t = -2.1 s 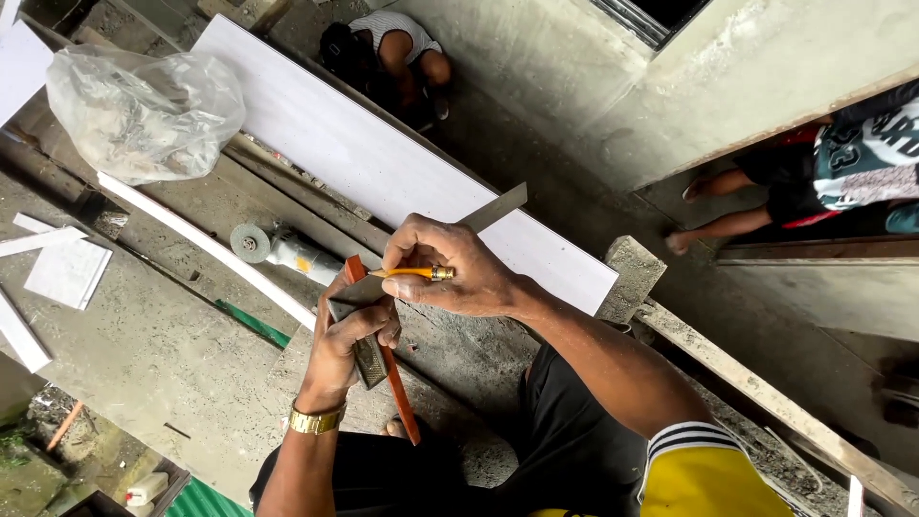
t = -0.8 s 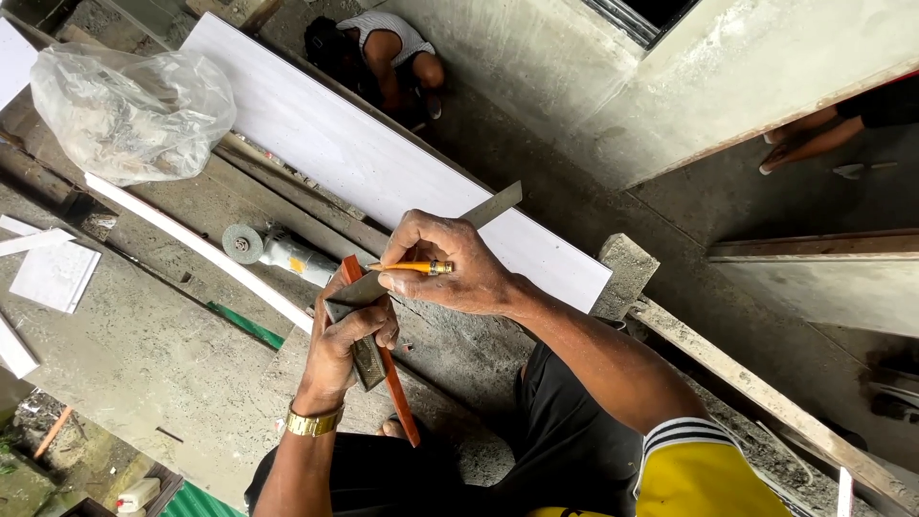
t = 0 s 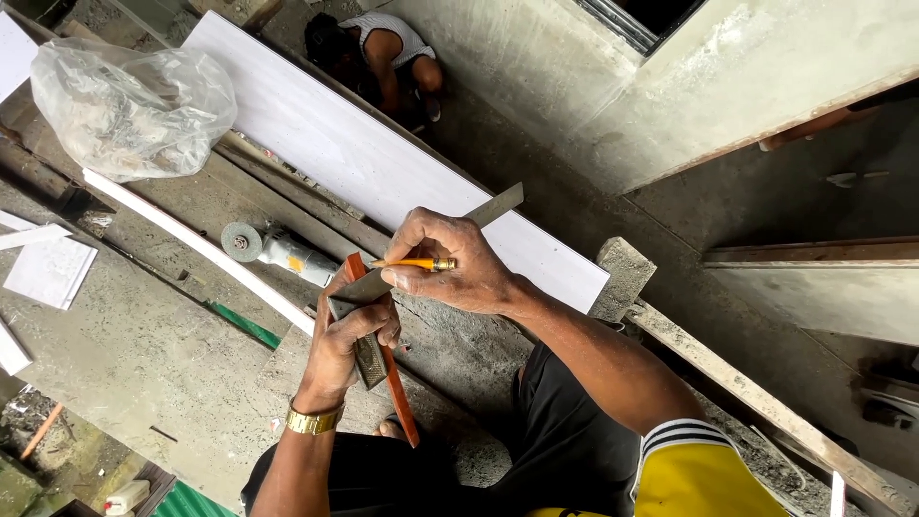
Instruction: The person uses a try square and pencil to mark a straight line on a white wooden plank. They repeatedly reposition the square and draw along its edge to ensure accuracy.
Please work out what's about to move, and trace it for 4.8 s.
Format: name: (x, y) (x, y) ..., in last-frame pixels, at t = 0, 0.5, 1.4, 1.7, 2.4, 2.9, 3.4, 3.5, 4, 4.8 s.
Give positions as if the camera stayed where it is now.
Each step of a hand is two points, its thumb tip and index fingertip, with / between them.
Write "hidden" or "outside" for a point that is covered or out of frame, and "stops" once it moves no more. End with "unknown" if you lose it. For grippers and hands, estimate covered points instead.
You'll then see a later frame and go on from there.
metal try square: (375, 283) (375, 285) (382, 282) (373, 289) (375, 290) (375, 283) (374, 280) (374, 280) (373, 277) (417, 195)
orange and white trim strip: (386, 352) (388, 354) (379, 361) (378, 362) (385, 355) (392, 355) (390, 353) (391, 353) (375, 355) (365, 334)
left hand: (388, 318)/(385, 293) (388, 318)/(387, 294) (389, 319)/(387, 287) (390, 318)/(388, 292) (394, 318)/(394, 290) (393, 316)/(395, 282) (389, 311)/(392, 277) (388, 310)/(392, 274) (371, 316)/(375, 263) (344, 271)/(336, 257)
right hand: (390, 276)/(389, 259) (390, 276)/(391, 259) (398, 269)/(406, 248) (396, 282)/(397, 264) (383, 290)/(382, 275) (385, 284)/(384, 273) (384, 277)/(387, 266) (387, 274)/(389, 263) (387, 260)/(388, 250) (443, 186)/(397, 239)

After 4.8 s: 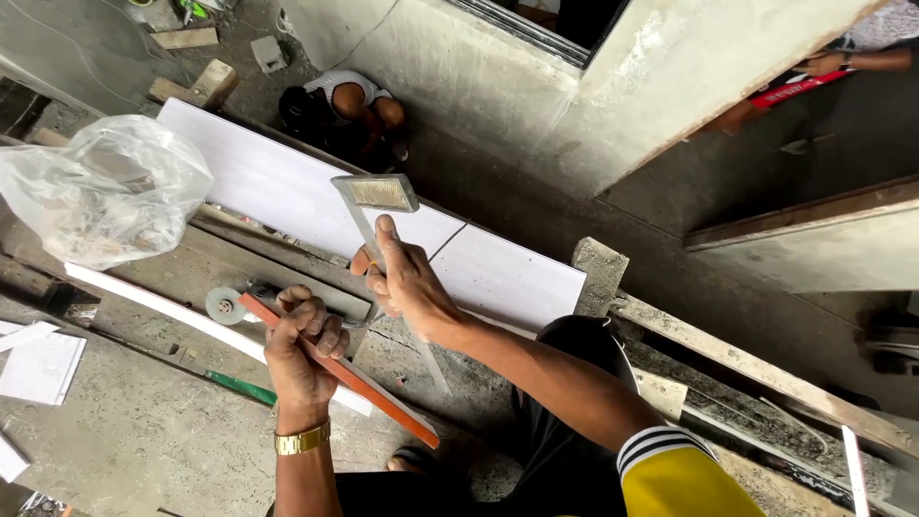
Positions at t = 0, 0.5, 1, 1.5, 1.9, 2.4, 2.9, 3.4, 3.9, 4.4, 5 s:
metal try square: (368, 234) (356, 260) (351, 253) (329, 276) (332, 268) (331, 269) (330, 269) (326, 265) (333, 253) (333, 278) (317, 321)
left hand: (313, 315)/(304, 303) (333, 321)/(340, 329) (339, 319)/(347, 314) (341, 324)/(332, 339) (342, 322)/(335, 336) (343, 333)/(333, 337) (344, 335)/(327, 344) (342, 327)/(341, 322) (312, 315)/(320, 330) (247, 329)/(309, 305) (243, 327)/(289, 332)
right hand: (387, 222)/(358, 276) (337, 300)/(336, 304) (348, 318)/(358, 299) (344, 319)/(368, 307) (352, 312)/(370, 303) (352, 311)/(369, 303) (359, 313)/(370, 301) (340, 309)/(350, 302) (345, 274)/(351, 291) (351, 294)/(369, 302) (337, 333)/(350, 321)

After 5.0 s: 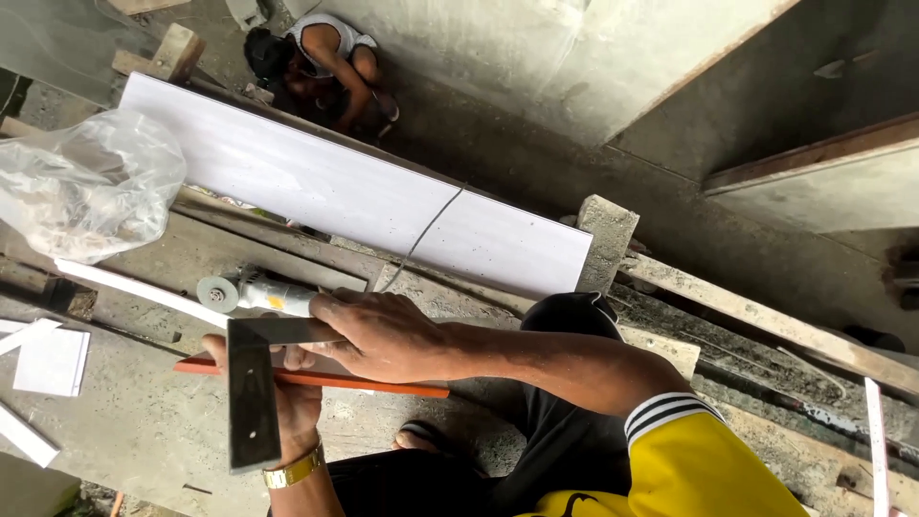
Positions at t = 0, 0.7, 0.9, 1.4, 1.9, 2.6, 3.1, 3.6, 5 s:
metal try square: (287, 332) (279, 319) (281, 317) (282, 316) (282, 315) (280, 322) (282, 324) (284, 321) (442, 310)
orange and white trim strip: (312, 378) (314, 387) (321, 387) (322, 389) (321, 388) (314, 396) (320, 399) (320, 399) (291, 413)
left hand: (208, 344)/(260, 344) (227, 344)/(272, 355) (260, 362)/(294, 372) (267, 373)/(298, 383) (279, 377)/(306, 386) (274, 345)/(306, 358) (270, 365)/(293, 378) (258, 379)/(292, 361) (285, 352)/(287, 359)
right hand: (309, 343)/(325, 327) (304, 325)/(324, 326) (306, 323)/(325, 323) (304, 326)/(323, 323) (305, 324)/(323, 323) (307, 331)/(324, 328) (312, 332)/(327, 334) (310, 332)/(329, 333) (455, 328)/(455, 304)

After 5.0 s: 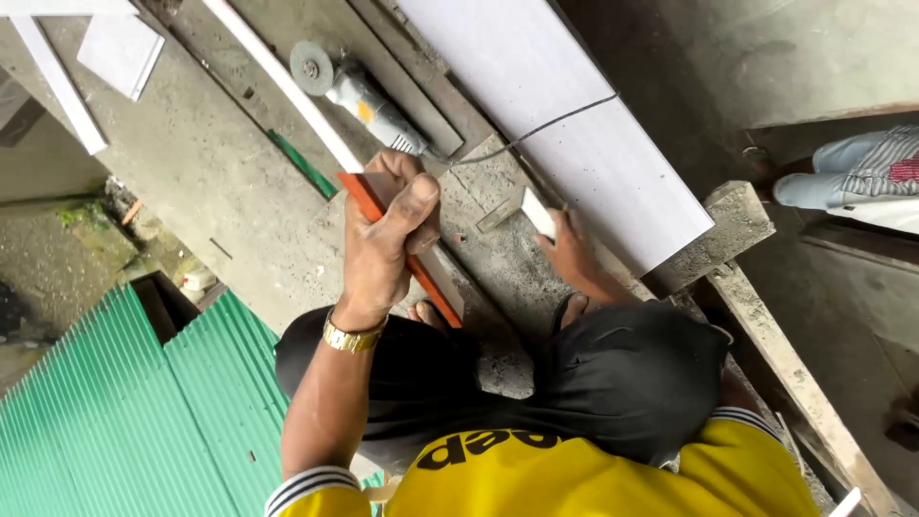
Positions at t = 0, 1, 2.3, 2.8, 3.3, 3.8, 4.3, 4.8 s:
metal try square: (537, 214) (509, 219) (507, 240) stops
orange and white trim strip: (404, 251) (432, 251) (457, 158) (483, 58) (520, 25) (622, 16) (619, 17) (612, 22)
left hand: (432, 180)/(420, 188) (447, 176)/(435, 183) (488, 168)/(434, 103) (451, 134)/(426, 134) (406, 147)/(342, 95) (374, 166)/(367, 118) (407, 154)/(384, 125) (407, 158)/(386, 126)
right hand: (532, 238)/(546, 214) (523, 241)/(517, 217) (551, 67)/(540, 84) outside/(539, 5) outside outside outside outside

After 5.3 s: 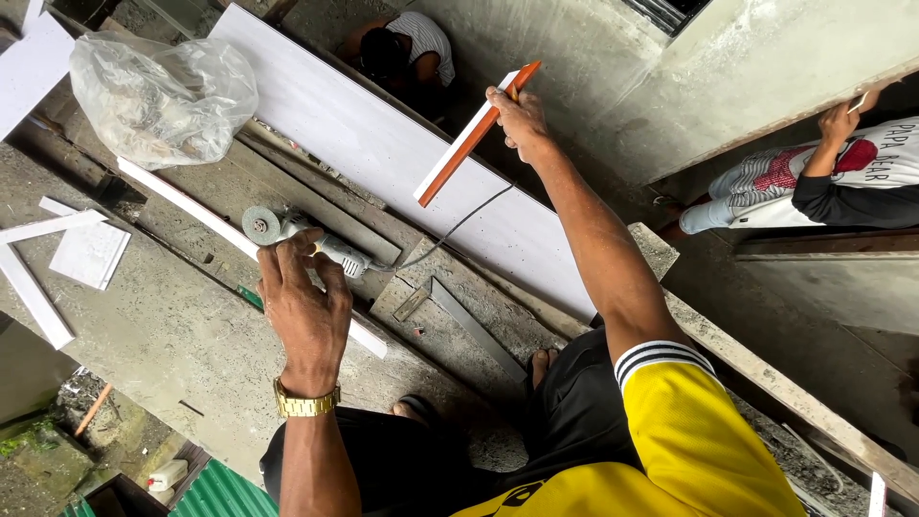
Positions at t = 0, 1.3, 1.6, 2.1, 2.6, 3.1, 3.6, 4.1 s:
left hand: (317, 265)/(319, 234) (308, 258)/(310, 252) stops

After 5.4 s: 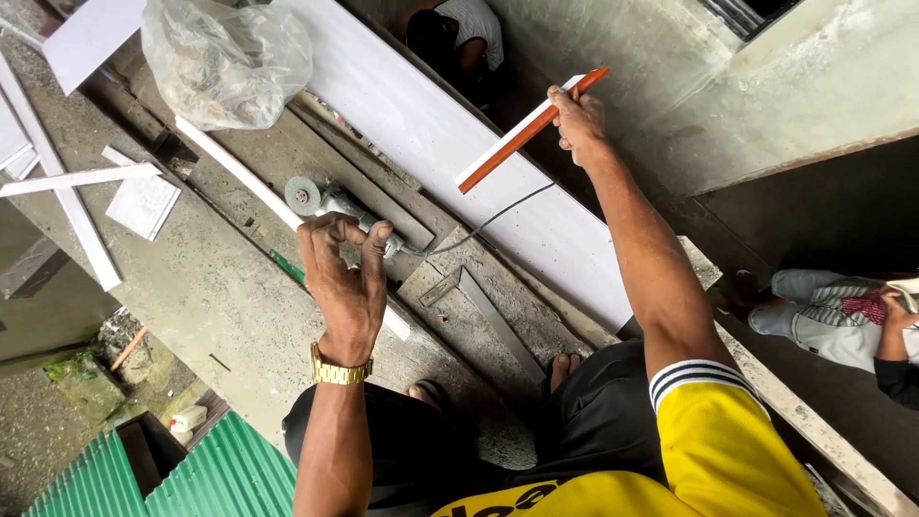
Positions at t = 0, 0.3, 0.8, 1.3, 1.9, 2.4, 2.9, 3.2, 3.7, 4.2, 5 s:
left hand: (381, 222)/(358, 240) (379, 222)/(363, 218) (379, 223)/(368, 216) (361, 227)/(372, 215) (357, 232)/(374, 219) (354, 235)/(376, 220) (356, 238)/(379, 222) (359, 237)/(382, 221) (366, 243)/(380, 221) (368, 240)/(385, 219) (371, 242)/(389, 218)

